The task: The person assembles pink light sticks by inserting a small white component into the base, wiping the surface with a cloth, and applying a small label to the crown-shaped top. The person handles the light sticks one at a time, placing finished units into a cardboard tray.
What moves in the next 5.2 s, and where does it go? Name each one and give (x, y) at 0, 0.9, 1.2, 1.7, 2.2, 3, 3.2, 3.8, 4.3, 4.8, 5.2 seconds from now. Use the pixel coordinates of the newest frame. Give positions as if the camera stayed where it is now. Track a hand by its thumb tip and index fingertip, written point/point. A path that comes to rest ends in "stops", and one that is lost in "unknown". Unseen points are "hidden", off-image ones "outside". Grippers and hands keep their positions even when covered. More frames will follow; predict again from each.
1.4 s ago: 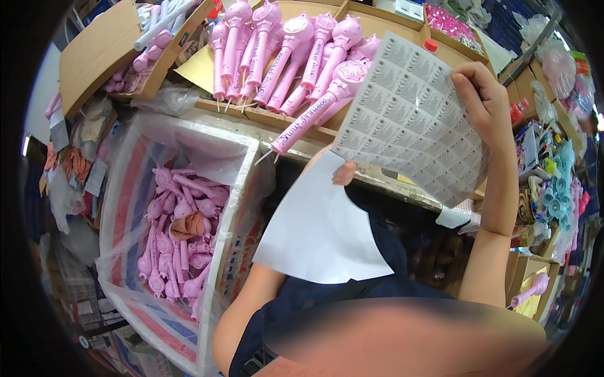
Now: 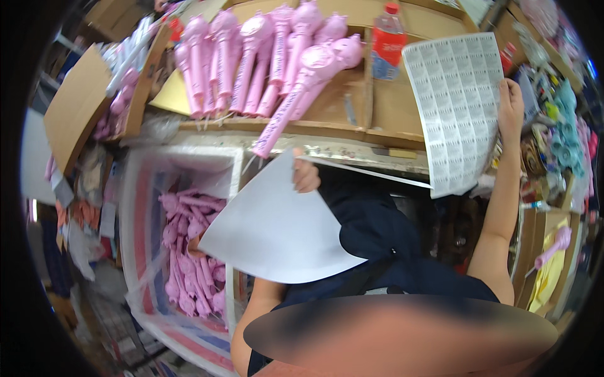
printed label sheet: (458, 111) (453, 124) (436, 118) (436, 118) (436, 118) (436, 118) (431, 117) (543, 148) (521, 147) (431, 176) (379, 181)
printed label sheet: (278, 226) (287, 218) (295, 212) (293, 216) (292, 202) (300, 222) (313, 212) (424, 115) (418, 98) (427, 95) (427, 95)
thin white paper strip: (373, 173) (335, 161) (350, 156) (413, 208) (485, 279) hidden hidden hidden hidden hidden hidden
left hand: (286, 159)/(295, 168) (295, 152)/(300, 159) (312, 159)/(321, 162) (318, 145)/(318, 157) (305, 147)/(309, 156) (313, 153)/(316, 162) (320, 141)/(322, 151) (418, 56)/(412, 56) (433, 139)/(429, 113) (388, 129)/(403, 124) (346, 204)/(348, 187)
right hand: (503, 82)/(499, 80) (491, 101)/(494, 99) (369, 151)/(373, 131) (427, 146)/(428, 143) (511, 273)/(510, 279) (473, 152)/(480, 151) (448, 124)/(463, 114) (553, 182)/(552, 176) (542, 180)/(541, 173) (464, 164)/(466, 154) (421, 148)/(427, 135)

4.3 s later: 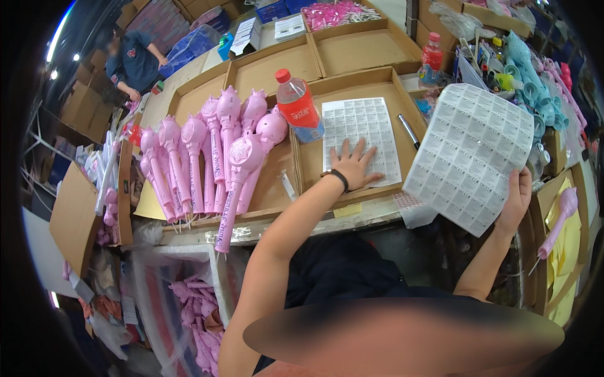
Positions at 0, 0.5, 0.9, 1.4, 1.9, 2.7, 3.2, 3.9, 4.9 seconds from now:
printed label sheet: (470, 156) (371, 231) (324, 248) (306, 241) (296, 229) (301, 238) (315, 249) (331, 278) (301, 262)
left hand: (384, 177)/(375, 151) (311, 204)/(332, 188) (306, 273)/(304, 257) (299, 276)/(290, 249) (284, 273)/(268, 253) (311, 271)/(300, 255) (293, 275)/(290, 271) (289, 282)/(286, 266) (255, 252)/(251, 240)
right hand: (515, 171)/(512, 163) (416, 196)/(416, 185) (361, 201)/(366, 184) (359, 241)/(354, 214) (357, 249)/(347, 233) (348, 251)/(345, 244) (364, 252)/(363, 246) (368, 252)/(363, 249) (345, 247)/(337, 236)

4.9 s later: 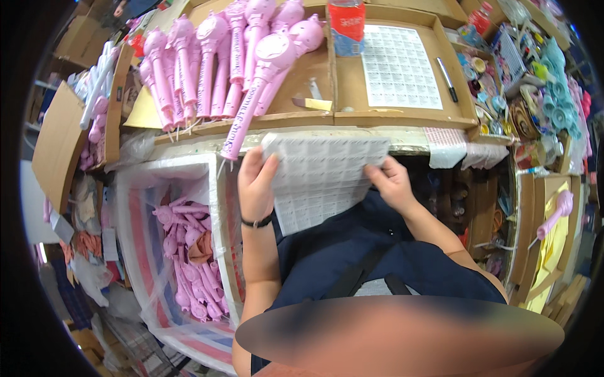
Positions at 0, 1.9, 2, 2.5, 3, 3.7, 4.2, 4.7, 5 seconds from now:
printed label sheet: (323, 179) (383, 169) (378, 168) (374, 151) (375, 142) (391, 136) (395, 135) (394, 136) (385, 135)
left hand: (272, 161)/(269, 147) (366, 120)/(359, 111) (367, 121)/(360, 111) (366, 120)/(360, 111) (366, 120)/(359, 112) (366, 121)/(365, 109) (363, 152)/(366, 137) (373, 153)/(374, 135) (374, 143)/(374, 136)
right hand: (373, 169)/(364, 157) (410, 149)/(422, 137) (395, 169)/(405, 150) (382, 168)/(389, 146) (390, 154)/(392, 134) (416, 151)/(419, 135) (418, 154)/(419, 136) (420, 151)/(421, 137) (394, 146)/(395, 136)

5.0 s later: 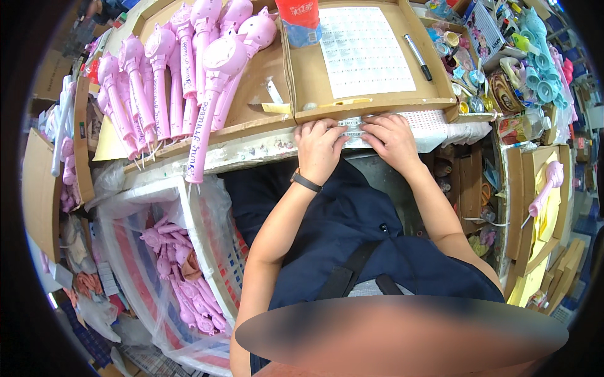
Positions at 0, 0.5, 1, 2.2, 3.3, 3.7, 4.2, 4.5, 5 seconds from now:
printed label sheet: (353, 133) (361, 128) (316, 172) stops
pink crown-topped light stick: (209, 102) (209, 102) (211, 100) (186, 176) (266, 207) (268, 206) (262, 207) stops
left hand: (344, 137)/(344, 130) (331, 131)/(328, 130) (213, 129)/(194, 120) (200, 197)/(195, 167) (242, 208)/(249, 161) (243, 200)/(244, 160) (232, 187)/(233, 156) (236, 185)/(222, 154) (235, 188)/(216, 156)
right hand: (367, 138)/(367, 127) (391, 126)/(392, 122) (396, 135)/(396, 126) (406, 161)/(412, 160) (232, 154)/(227, 84) (257, 149)/(260, 144) (237, 162)/(243, 155) (242, 145)/(239, 138) (249, 175)/(244, 167)

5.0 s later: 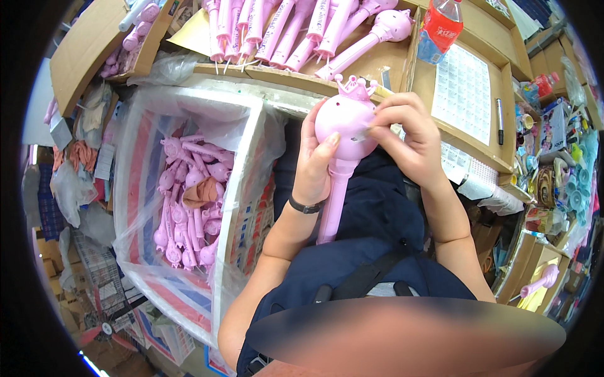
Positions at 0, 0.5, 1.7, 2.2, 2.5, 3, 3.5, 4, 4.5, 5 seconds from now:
pink crown-topped light stick: (341, 168) (340, 168) hidden (338, 165) (339, 166) (338, 168) (339, 171) (341, 135) (483, 28) (468, 12)
pink crown-topped light stick: (338, 21) (338, 21) (338, 21) (338, 21) (338, 21) (338, 21) (338, 21) (338, 21) (338, 21) (344, 4)
right hand: (371, 131)/(375, 121) (367, 121)/(376, 122) (361, 122)/(369, 121) (355, 133)/(369, 120) (357, 137)/(382, 91) (363, 130)/(390, 88) (370, 95)/(369, 74) (345, 207)/(351, 179) (477, 33)/(479, 42) (478, 103)/(471, 100)

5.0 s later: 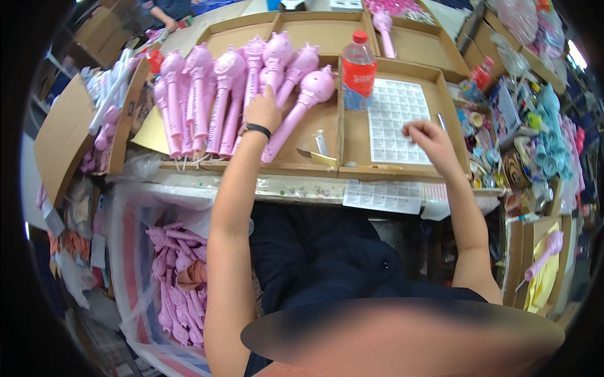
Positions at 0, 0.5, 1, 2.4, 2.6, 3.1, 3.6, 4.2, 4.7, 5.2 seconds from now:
pink crown-topped light stick: (270, 80) (244, 149) (286, 217) (285, 215) (287, 213) (277, 221) (274, 234) (274, 232) (275, 232) (272, 239)
left hand: (288, 104)/(265, 85) (236, 155)/(243, 125) (286, 209)/(293, 204) (269, 205)/(288, 200) (267, 206)/(284, 199) (294, 204)/(300, 188) (310, 216)/(300, 194) (309, 216)/(300, 193) (312, 215)/(300, 193) (317, 224)/(306, 200)
right hand: (412, 132)/(405, 132) (410, 207)/(413, 196) (410, 201)/(412, 194) (409, 206)/(411, 202) (407, 209)/(410, 205) (398, 199)/(401, 194) (309, 182)/(312, 174) (309, 181)/(313, 172) (308, 186)/(315, 169) (303, 166)/(306, 139)

